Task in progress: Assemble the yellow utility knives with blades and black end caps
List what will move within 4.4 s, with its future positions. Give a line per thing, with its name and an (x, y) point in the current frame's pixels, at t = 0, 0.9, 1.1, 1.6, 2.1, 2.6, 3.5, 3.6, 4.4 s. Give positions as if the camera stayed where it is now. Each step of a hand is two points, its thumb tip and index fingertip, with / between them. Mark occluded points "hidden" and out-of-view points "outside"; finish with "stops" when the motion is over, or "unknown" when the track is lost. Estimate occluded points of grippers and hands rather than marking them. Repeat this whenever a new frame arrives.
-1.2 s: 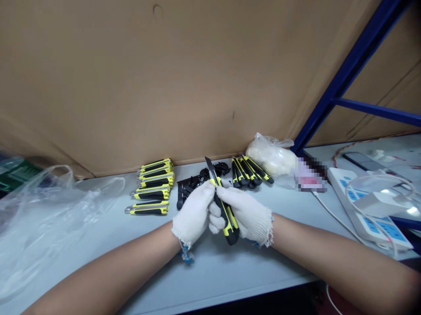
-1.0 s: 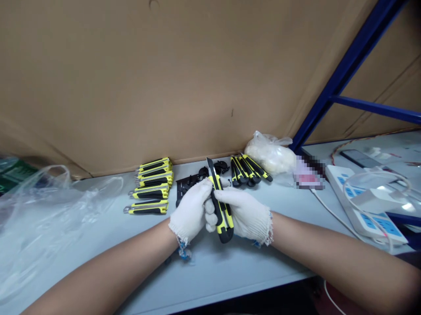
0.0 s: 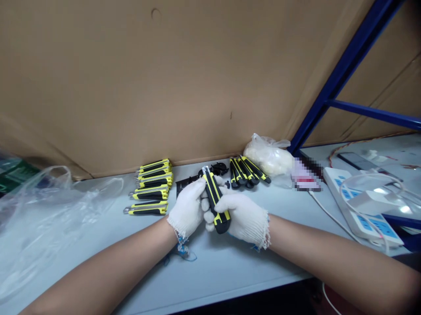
yellow and black utility knife with end cap: (215, 199) (213, 191) (210, 194) (211, 192) (210, 191) (211, 190) (214, 192) (215, 195) (220, 196)
right hand: (217, 209)/(209, 198) (212, 203)/(207, 200) (207, 206)/(206, 206) (207, 200)/(210, 202) (208, 203)/(210, 203) (210, 200)/(212, 203) (211, 196)/(209, 191) (211, 195)/(209, 187) (213, 187)/(213, 185)

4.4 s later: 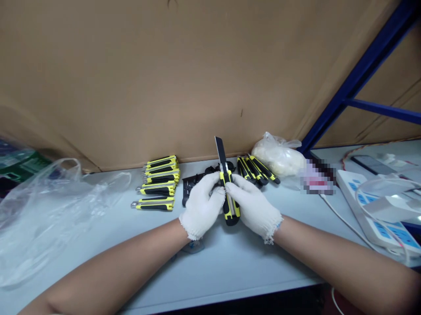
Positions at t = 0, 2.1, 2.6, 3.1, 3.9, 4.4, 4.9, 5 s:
yellow and black utility knife with end cap: (229, 194) (233, 193) (238, 196) (228, 183) (233, 191) (230, 187) (229, 184) (229, 183)
right hand: (222, 185)/(222, 183) (231, 187)/(227, 182) (235, 199)/(228, 184) (225, 183)/(224, 173) (233, 199)/(224, 172) (227, 183)/(223, 173) (225, 194)/(221, 179) (225, 192)/(220, 178)

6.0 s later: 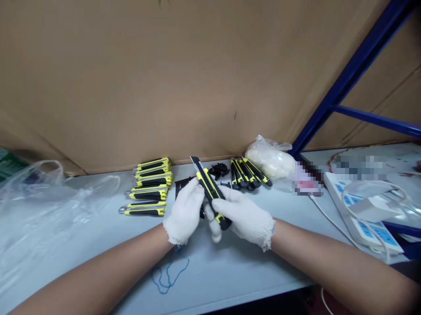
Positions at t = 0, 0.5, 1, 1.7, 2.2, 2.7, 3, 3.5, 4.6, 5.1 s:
yellow and black utility knife with end cap: (212, 194) (217, 196) (220, 201) (222, 205) (232, 208) (225, 206) (222, 205) (217, 201) (229, 171) (237, 174)
left hand: (205, 186)/(212, 181) (213, 192)/(217, 197) (219, 200)/(219, 200) (219, 201)/(222, 200) (226, 212)/(226, 210) (216, 192)/(219, 185) (214, 189)/(217, 183) (208, 183)/(208, 190) (230, 158)/(229, 165) (246, 161)/(240, 162)
right hand: (210, 205)/(209, 207) (212, 196)/(210, 202) (214, 191)/(214, 204) (213, 192)/(214, 203) (226, 173)/(223, 202) (214, 189)/(214, 197) (212, 201)/(211, 197) (211, 191)/(207, 209) (231, 177)/(229, 184) unknown

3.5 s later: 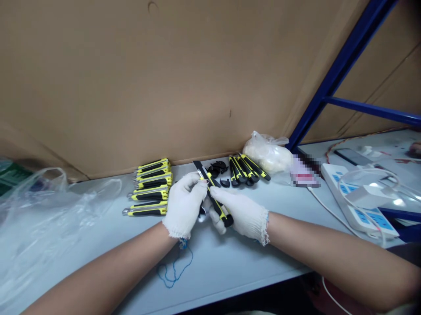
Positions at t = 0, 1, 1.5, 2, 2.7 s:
yellow and black utility knife with end cap: (215, 197) (225, 168) (235, 170) hidden hidden
left hand: (206, 181)/(206, 187) (226, 155)/(225, 162) (243, 157)/(237, 158) (242, 162)/(236, 164) (239, 166)/(241, 165)
right hand: (209, 188)/(206, 206) (228, 173)/(227, 180) unknown

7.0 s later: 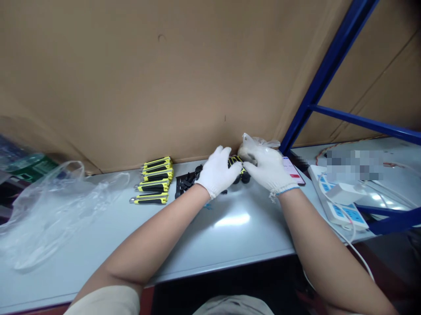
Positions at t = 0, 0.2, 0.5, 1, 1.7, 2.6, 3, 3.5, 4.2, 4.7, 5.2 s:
yellow and black utility knife body: (149, 199) (149, 199) (149, 199) (149, 199) (153, 206) (162, 164) (159, 162) (168, 170) (172, 177) (187, 182) (188, 186)
dark blade with slider: hidden hidden hidden hidden hidden hidden (176, 194) (192, 167) (189, 174) (196, 180) hidden
left hand: (240, 162)/(233, 153) (221, 179)/(221, 166) (199, 220)/(196, 193) (201, 197)/(198, 181) (143, 216)/(149, 206) (153, 168)/(157, 164) (150, 167)/(149, 162) (155, 170)/(157, 167) (159, 173)/(161, 170) (172, 179)/(174, 174) (177, 179)/(179, 176)

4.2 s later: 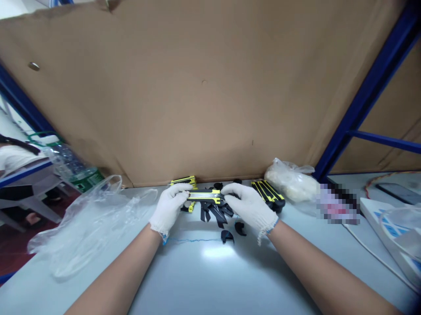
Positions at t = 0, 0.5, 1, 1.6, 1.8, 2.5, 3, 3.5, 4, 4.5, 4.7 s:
yellow and black utility knife body: (201, 196) (216, 202) (218, 207) (200, 197) (197, 196) (201, 198) (193, 195) stops
dark blade with slider: (220, 195) (227, 202) hidden hidden hidden hidden hidden hidden hidden hidden hidden
black end cap: hidden hidden hidden hidden hidden hidden (233, 205) (230, 205) (226, 202) (222, 199) (218, 196)
left hand: (190, 191)/(191, 188) (202, 198)/(202, 193) (208, 199)/(208, 195) (203, 194)/(204, 197) (200, 197)/(201, 198) (200, 199)/(200, 199) (195, 195)/(194, 193) stops
right hand: (230, 196)/(223, 196) (234, 192)/(229, 194) (230, 184)/(227, 186) (216, 203)/(213, 200) (217, 205)/(213, 197) (223, 206)/(221, 205) (236, 212)/(236, 214) (239, 208)/(234, 209) (240, 209)/(237, 209) (229, 202)/(223, 198) (224, 201)/(219, 198)

